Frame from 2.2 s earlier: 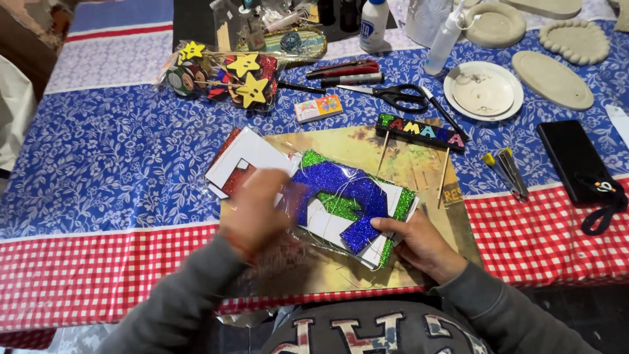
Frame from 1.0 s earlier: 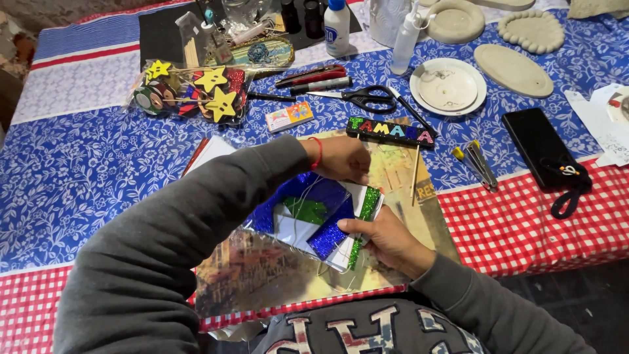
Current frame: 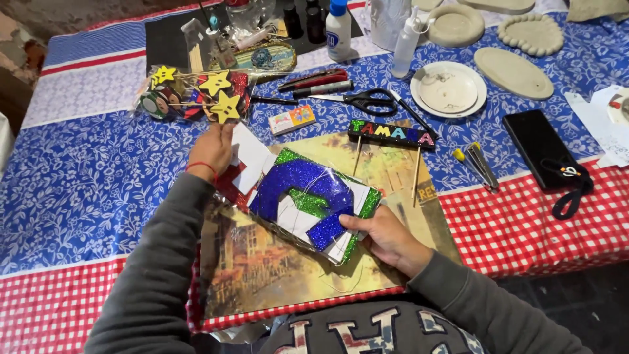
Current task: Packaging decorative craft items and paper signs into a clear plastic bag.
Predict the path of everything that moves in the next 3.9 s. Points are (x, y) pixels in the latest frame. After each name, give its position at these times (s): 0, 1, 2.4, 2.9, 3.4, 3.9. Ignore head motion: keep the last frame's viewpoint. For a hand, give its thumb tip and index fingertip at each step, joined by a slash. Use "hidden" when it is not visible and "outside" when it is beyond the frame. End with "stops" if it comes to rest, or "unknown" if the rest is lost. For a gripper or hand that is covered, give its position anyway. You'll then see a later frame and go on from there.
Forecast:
stack of blue and green glitter letters: (313, 205) (302, 199) (278, 213) (263, 206) (256, 198) (253, 190)
clear plastic bag: (290, 197) (282, 202) (285, 220) (286, 222) (280, 215) (285, 214)
red glitter and white letter cutouts: (244, 167) (228, 171) (210, 204) hidden hidden hidden
left hand: (230, 126)/(223, 132) (315, 214)/(311, 211) (354, 246)/(353, 238) (347, 265)/(347, 257) (344, 264)/(331, 234) (299, 231)/(282, 189)
right hand: (343, 218)/(336, 202) (340, 216)/(333, 202) (337, 216)/(323, 221) (297, 220)/(291, 223) (321, 248)/(313, 243) (388, 142)/(388, 119)

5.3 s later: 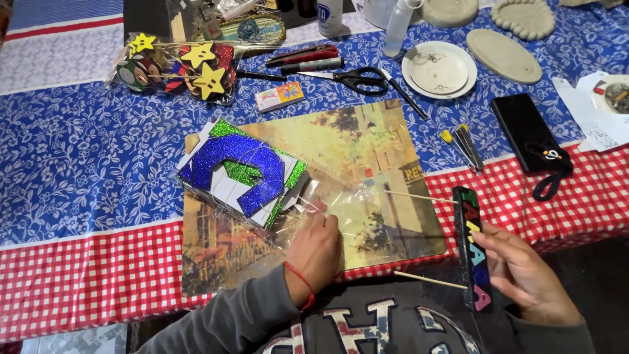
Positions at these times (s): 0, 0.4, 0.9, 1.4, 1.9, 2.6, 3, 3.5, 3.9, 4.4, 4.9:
black TAMARA sign on two sticks: (472, 250) (469, 258) (444, 243) (439, 245) (425, 235) (433, 237) (432, 236) (466, 206) stops
left hand: (340, 236)/(331, 229) (327, 217)/(317, 218) (338, 227)/(331, 225) (317, 225)/(330, 212) (346, 270)/(334, 254) (348, 257)/(326, 262) (345, 260)/(328, 263) (317, 245)/(317, 237) (332, 253)/(327, 252) (318, 259)/(316, 246) (339, 281)/(337, 268)
right hand: (486, 241)/(479, 231) (470, 238)/(465, 232) (451, 225)/(442, 217) (441, 226)/(440, 226) (425, 222)/(418, 212) (432, 226)/(425, 219) (435, 224)/(426, 216) (475, 194)/(500, 187) (362, 222)/(363, 212) (341, 236)/(335, 230) (310, 259)/(282, 225)

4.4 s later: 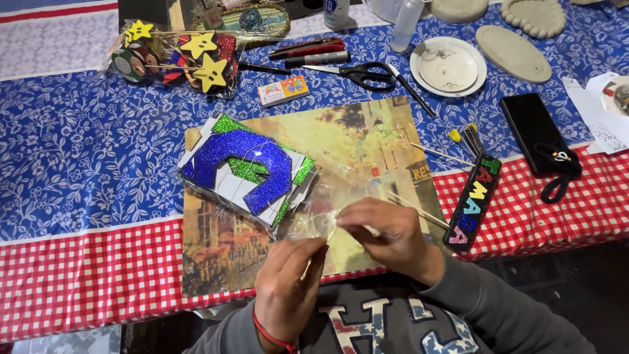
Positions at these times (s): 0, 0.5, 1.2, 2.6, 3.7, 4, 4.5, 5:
black TAMARA sign on two sticks: (473, 203) (473, 203) (473, 203) (433, 237) (382, 229) (379, 224) (366, 222) (366, 210)
left hand: (322, 253)/(320, 240) (342, 276)/(341, 263) (320, 255)/(316, 239) (339, 252)/(333, 246) (351, 268)/(349, 256) (352, 272)/(352, 257) stops
right hand: (345, 230)/(339, 224) (313, 254)/(285, 219) (345, 232)/(315, 205) (425, 214)/(413, 221) (383, 224)/(380, 211) (375, 222)/(376, 212) (364, 221)/(364, 211) (367, 204)/(365, 199)

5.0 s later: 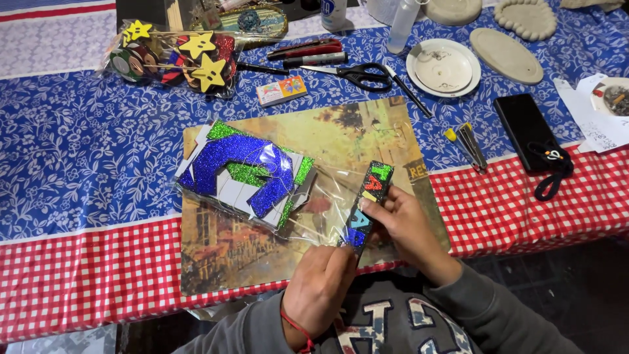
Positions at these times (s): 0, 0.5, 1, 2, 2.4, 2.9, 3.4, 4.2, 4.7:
clear plastic bag: (277, 190) (270, 184) (263, 180) (263, 182) (264, 177) (285, 195) (289, 190) (279, 188) (279, 188)
black TAMARA sign on two sticks: (365, 208) (355, 215) (351, 199) (347, 197) (348, 206) (345, 213) (348, 211) (463, 180) (261, 143)
left hand: (354, 270)/(353, 257) (324, 262)/(325, 243) (318, 242)/(307, 233) (333, 251)/(325, 244) (327, 176)/(331, 169) (345, 167)/(345, 168) (346, 167)/(344, 169) (284, 117)/(283, 116) (188, 105)/(197, 115)
right hand: (365, 202)/(364, 198) (353, 213)/(348, 210) (353, 194)/(348, 195) (345, 197)/(343, 194) (348, 206)/(344, 198) (351, 212)/(350, 210) (354, 209)/(349, 201) (471, 175)/(462, 161) (260, 138)/(258, 131)

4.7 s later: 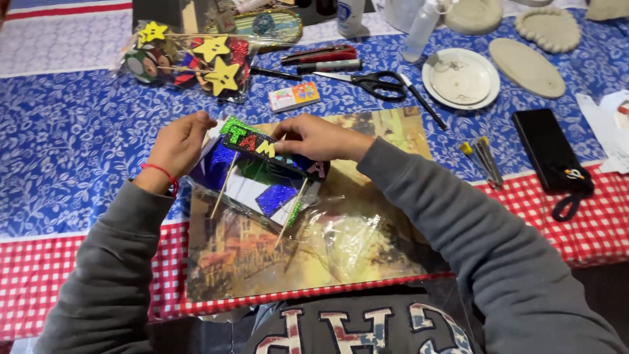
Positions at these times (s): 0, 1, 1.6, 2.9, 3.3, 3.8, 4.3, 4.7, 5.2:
stack of blue and green glitter letters: (254, 182) (254, 182) (263, 167) (288, 215) (270, 244) (298, 204) (264, 138) (276, 127) (271, 86)
clear plastic bag: (285, 205) (285, 205) (300, 186) (321, 215) (315, 224) (290, 118) (292, 112) (296, 101) (296, 84)
black TAMARA sign on two sticks: (276, 153) (276, 136) (322, 84) stops
left hand: (206, 115)/(213, 124) (240, 160)/(227, 163) (232, 160)/(198, 148) (329, 177)/(316, 157) (315, 200)/(307, 198) (254, 134)/(249, 123) (220, 96)/(205, 81) (190, 51)/(161, 34) (167, 30)/(140, 1)
right hand: (276, 149)/(273, 142) (301, 155)/(298, 128) (339, 99)/(373, 61) (408, 214)/(417, 202) (390, 222)/(392, 221) outside (381, 10)/outside outside outside

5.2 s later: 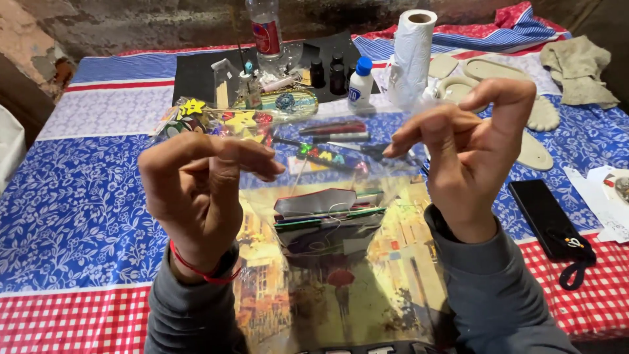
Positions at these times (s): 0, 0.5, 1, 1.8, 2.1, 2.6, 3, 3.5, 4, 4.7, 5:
stack of blue and green glitter letters: (327, 226) (326, 224) (329, 225) (329, 223) (333, 224) (332, 224) (330, 219) (332, 222) (330, 217) (327, 222) (311, 233)
clear plastic bag: (327, 192) (329, 192) (331, 198) (328, 196) (331, 200) (328, 195) (328, 196) (329, 196) (327, 195) (330, 201) (319, 221)
left hand: (230, 152)/(215, 135) (254, 149)/(248, 139) (255, 162)/(244, 155) (260, 164)/(248, 148) (262, 165)/(258, 161) (250, 154)/(259, 141) (274, 157)/(263, 149) (271, 168)/(268, 140) (282, 181)/(282, 153) (313, 178)/(315, 180) (283, 218)/(282, 218)
right hand: (431, 115)/(471, 102) (407, 131)/(419, 113) (420, 140)/(431, 134) (399, 149)/(399, 131) (402, 149)/(408, 149) (393, 150)/(387, 135) (383, 150)/(387, 141) (387, 148)/(384, 136) (377, 166)/(373, 146) (382, 168)/(387, 170) (404, 128)/(405, 127)

